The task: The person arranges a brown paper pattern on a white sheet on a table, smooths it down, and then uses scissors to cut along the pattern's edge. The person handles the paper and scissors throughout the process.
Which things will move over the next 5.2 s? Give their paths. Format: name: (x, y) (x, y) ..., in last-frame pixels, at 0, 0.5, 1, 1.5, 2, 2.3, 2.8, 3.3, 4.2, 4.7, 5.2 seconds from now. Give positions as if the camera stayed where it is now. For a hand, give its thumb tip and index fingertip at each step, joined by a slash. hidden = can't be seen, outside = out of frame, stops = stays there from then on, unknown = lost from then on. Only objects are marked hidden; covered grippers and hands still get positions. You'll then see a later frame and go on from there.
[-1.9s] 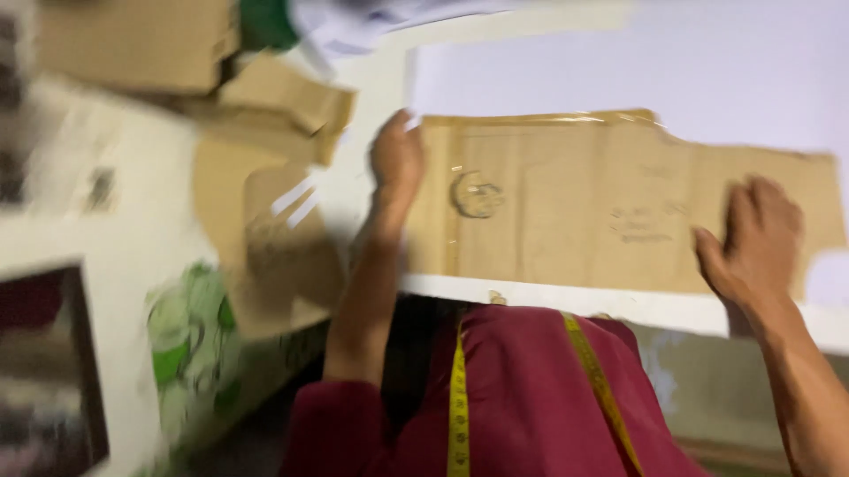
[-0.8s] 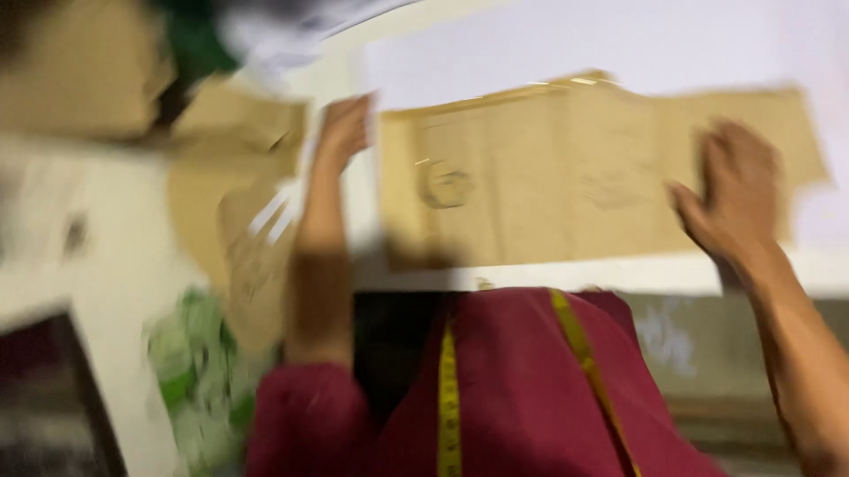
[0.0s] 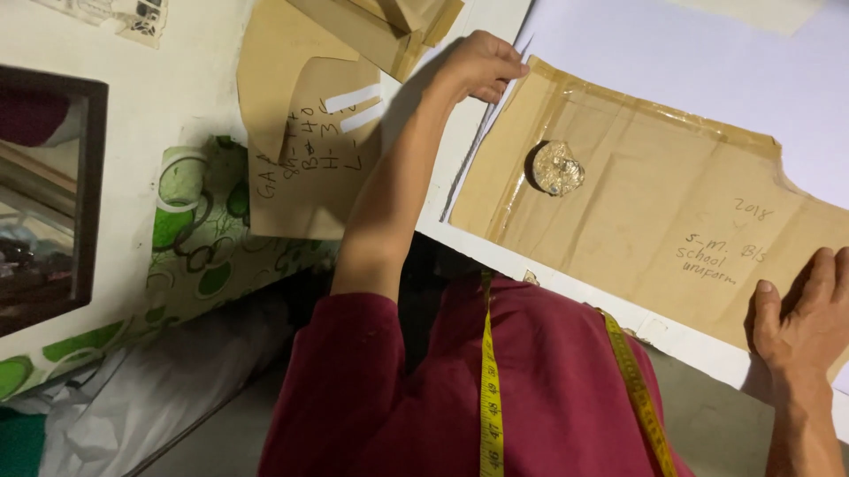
brown paper pattern marked school uniform: (670, 219) (673, 221) (680, 226) (696, 235) (673, 236) (673, 223) (673, 223) (662, 221) (664, 203) (621, 203) (620, 202)
white fabric sheet: (710, 66) (727, 73) (752, 88) (794, 107) (801, 131) (799, 118) (734, 85) (718, 79) (803, 112) stops
left hand: (531, 66)/(523, 69) (523, 72)/(523, 73) (524, 67)/(517, 77) (526, 62)/(507, 67) (510, 52)/(503, 54) (520, 51)/(508, 54) (527, 52)/(514, 58) (525, 51)/(510, 61) (518, 174)/(529, 146) (532, 184)/(516, 142) (514, 201)/(486, 165)
right hand: (767, 287)/(824, 251) (777, 279)/(820, 273) (775, 284)/(834, 255) (784, 287)/(839, 257) (781, 270)/(844, 235) outside (796, 182)/(848, 154) (533, 117)/(537, 88) (509, 107)/(509, 54) (482, 114)/(502, 50) (489, 117)/(511, 53)

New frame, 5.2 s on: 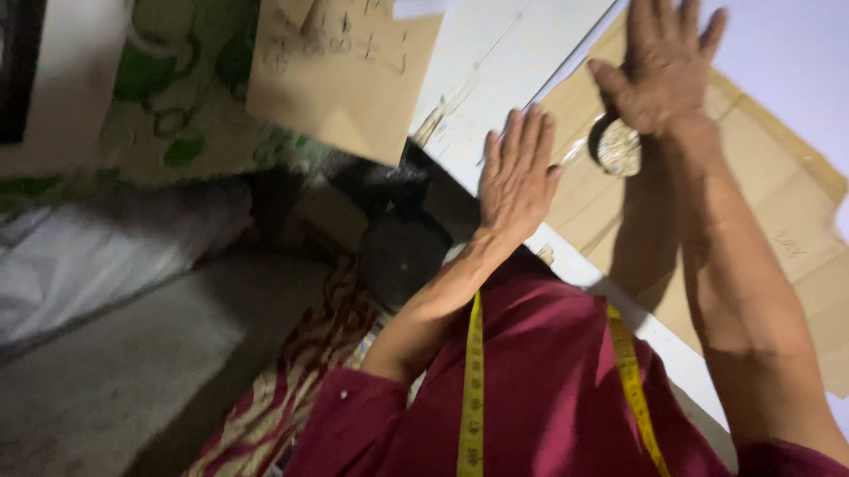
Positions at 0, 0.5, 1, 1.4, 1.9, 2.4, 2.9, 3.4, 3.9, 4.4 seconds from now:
brown paper pattern marked school uniform: (677, 205) (733, 236) (730, 255) (703, 243) (720, 257) (720, 240) stops
left hand: (564, 168)/(552, 118) (595, 100)/(616, 72) (600, 91)/(624, 45) (613, 69)/(627, 23) (640, 61)/(671, 17) (632, 59)/(663, 14) (644, 41)/outside (644, 41)/outside (635, 39)/outside (636, 42)/outside
right hand: (588, 63)/outside (605, 58)/outside (660, 68)/(708, 11) (802, 187)/outside outside (827, 313)/outside (789, 311)/outside (785, 364)/(846, 364) (806, 419)/outside outside

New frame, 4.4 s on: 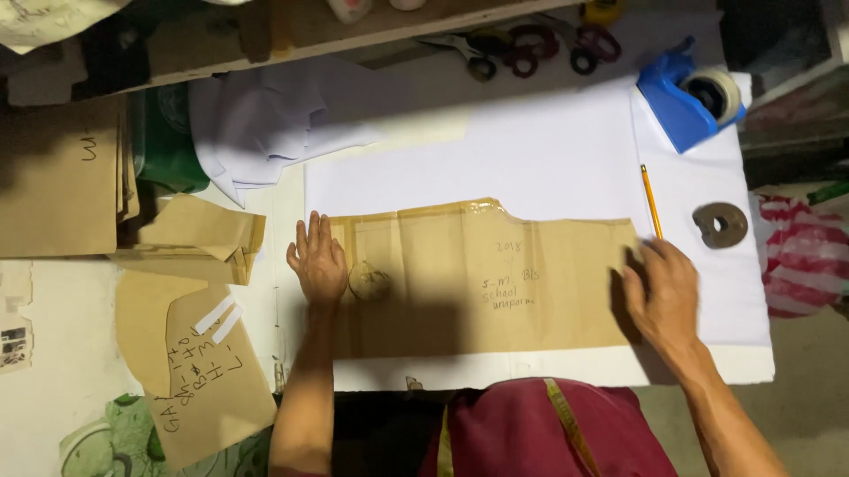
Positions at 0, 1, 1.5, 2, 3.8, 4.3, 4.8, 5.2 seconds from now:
white fabric sheet: (524, 159) (524, 159) (524, 159) (524, 159) (524, 159) (524, 159) (448, 172) (367, 273)
large red-handled shears: (511, 44) (511, 44) (497, 56) (482, 69) (302, 307) stops
black and yellow-handled scissors: (464, 48) (464, 48) (464, 48) hidden hidden hidden (399, 390) (233, 418)
left hand: (332, 242)/(325, 217) (337, 241)/(329, 216) (335, 246)/(327, 217) (327, 241)/(320, 219) outside (304, 362)/(296, 362) (303, 340)/(294, 341) (291, 348)/(296, 348)
right hand: (628, 268)/(640, 244) (453, 95)/(452, 88) (591, 17)/outside (507, 87)/(526, 60) unknown

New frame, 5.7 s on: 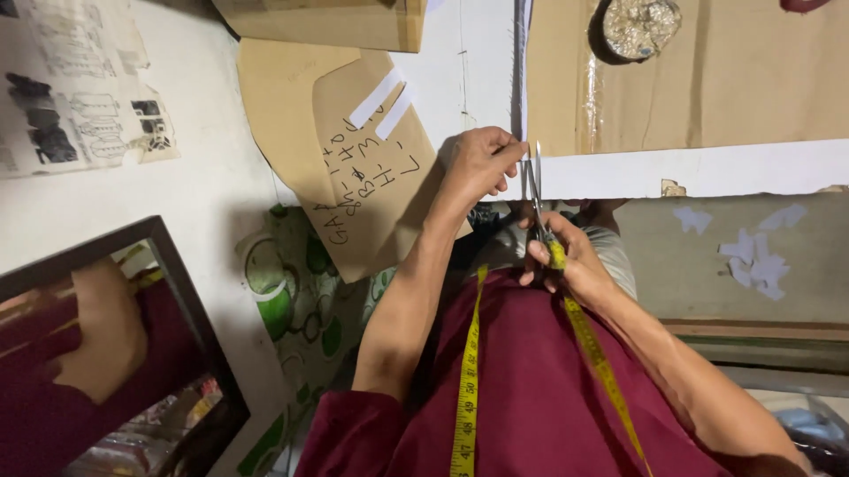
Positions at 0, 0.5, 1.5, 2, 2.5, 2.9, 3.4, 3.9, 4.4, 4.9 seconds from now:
white fabric sheet: (523, 80) (525, 70) (521, 54) (521, 47) stops
black and yellow-handled scissors: (540, 219) (527, 204) (524, 183) (523, 169) (526, 156) (525, 149) (525, 144) (528, 123) (528, 145) (525, 129)
left hand: (520, 148)/(521, 152) (515, 151)/(520, 156) (513, 151)/(518, 152) (510, 153)/(515, 152) (511, 151)/(515, 151) (507, 154)/(514, 155) (506, 151)/(513, 152) (509, 154)/(516, 154) (511, 155)/(514, 156) (503, 154)/(508, 155)
right hand: (528, 243)/(521, 227) (513, 227)/(511, 212) (504, 217)/(509, 202) (502, 202)/(507, 189) (503, 179)/(507, 177) (509, 173)/(510, 172) (510, 165)/(512, 167) (520, 141)/(514, 153) (520, 172)/(516, 179) (510, 152)/(510, 157)

